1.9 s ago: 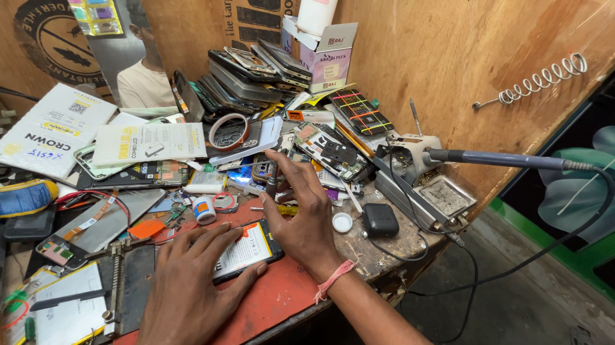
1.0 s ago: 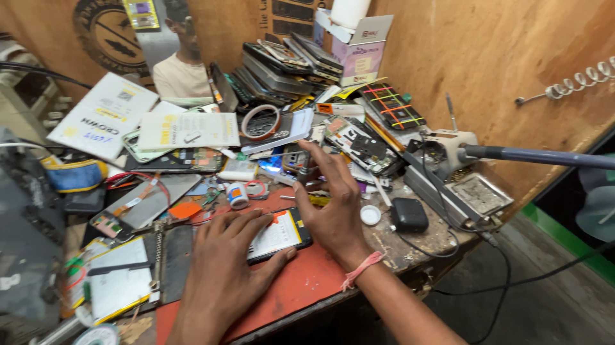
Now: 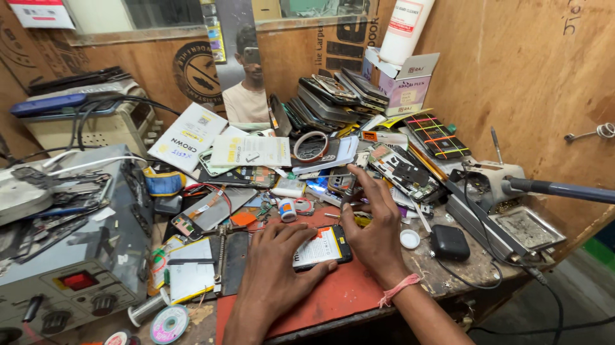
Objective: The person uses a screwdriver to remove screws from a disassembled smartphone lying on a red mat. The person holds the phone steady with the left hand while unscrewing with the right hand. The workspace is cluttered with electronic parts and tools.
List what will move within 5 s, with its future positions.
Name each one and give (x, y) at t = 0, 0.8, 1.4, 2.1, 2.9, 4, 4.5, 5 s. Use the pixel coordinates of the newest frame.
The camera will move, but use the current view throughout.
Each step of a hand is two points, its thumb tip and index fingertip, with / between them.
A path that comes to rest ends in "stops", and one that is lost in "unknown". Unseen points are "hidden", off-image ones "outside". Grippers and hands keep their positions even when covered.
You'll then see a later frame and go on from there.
right hand: (344, 204)/(350, 164) (345, 206)/(347, 169) (356, 195)/(352, 169) (346, 204)/(353, 169) (345, 204)/(354, 169) (348, 203)/(353, 170) (360, 201)/(357, 166) (353, 200)/(357, 170)

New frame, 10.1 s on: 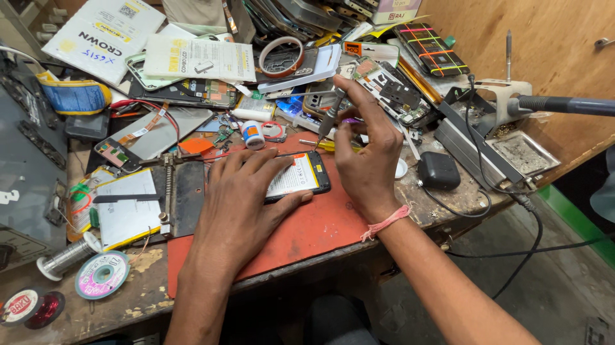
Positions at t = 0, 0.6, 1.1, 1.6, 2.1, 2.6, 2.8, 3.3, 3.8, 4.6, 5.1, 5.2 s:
right hand: (337, 120)/(340, 76) (325, 120)/(338, 77) (338, 125)/(341, 76) (334, 124)/(340, 77) (332, 121)/(341, 75) (334, 122)/(339, 75) (325, 124)/(340, 77) (330, 125)/(339, 77) (323, 124)/(340, 77) (331, 124)/(340, 75) (328, 125)/(341, 76) (337, 125)/(342, 75)

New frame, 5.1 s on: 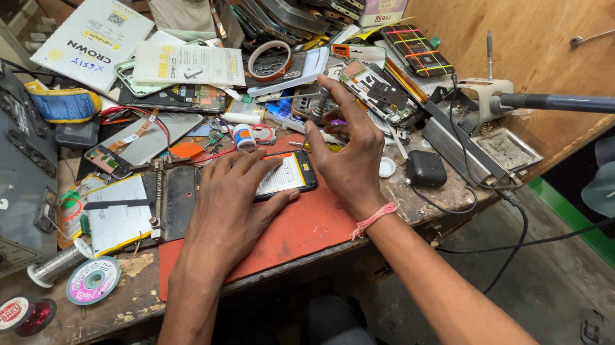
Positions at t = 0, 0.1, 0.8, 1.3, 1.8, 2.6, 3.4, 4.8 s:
right hand: (313, 125)/(323, 76) (321, 124)/(324, 75) (315, 120)/(325, 76) (311, 118)/(325, 74) (313, 123)/(324, 74) (321, 121)/(327, 73) (329, 122)/(321, 71) (311, 122)/(323, 79)

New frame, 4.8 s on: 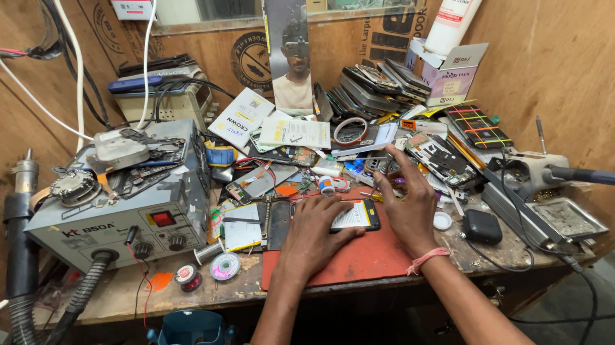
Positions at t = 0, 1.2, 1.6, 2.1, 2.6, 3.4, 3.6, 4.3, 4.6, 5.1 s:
dark grey precision screwdriver: (382, 172) (383, 173) (383, 171) (383, 173) (383, 173) (386, 174) (384, 174) (387, 173) (391, 173) (370, 184)
left hand: (361, 234)/(348, 205) (361, 234)/(345, 206) (360, 233)/(344, 205) (360, 234)/(345, 205) (361, 234)/(346, 206) (363, 235)/(349, 207) (362, 235)/(348, 207) (363, 235)/(348, 206) (361, 235)/(347, 207) (348, 219)/(341, 208)
right hand: (380, 175)/(390, 147) (376, 178)/(391, 147) (381, 178)/(390, 146) (376, 180)/(389, 147) (376, 181)/(390, 147) (375, 181)/(393, 147) (382, 182)/(392, 146) (383, 180)/(395, 147) (384, 180)/(405, 148) (370, 190)/(381, 158)

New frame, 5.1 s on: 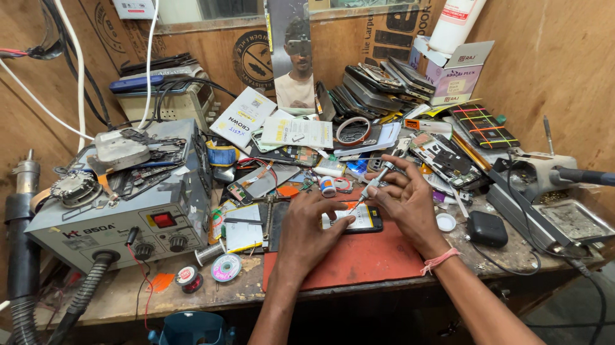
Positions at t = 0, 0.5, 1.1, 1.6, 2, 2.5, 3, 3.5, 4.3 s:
dark grey precision screwdriver: (373, 184) (383, 178) (385, 178) (390, 178) (396, 175) (398, 175) (393, 177) (385, 180) (383, 180)
left hand: (350, 220)/(343, 209) (317, 192)/(313, 192) (289, 208)/(285, 203) (316, 204)/(312, 193) (361, 233)/(350, 207) stops
right hand: (372, 190)/(383, 158) (382, 183)/(396, 154) (382, 182)/(397, 155) (387, 180)/(404, 153) (391, 178)/(409, 149) (392, 178)/(407, 150) (389, 181)/(402, 151) (373, 187)/(389, 155) (374, 184)/(382, 156)

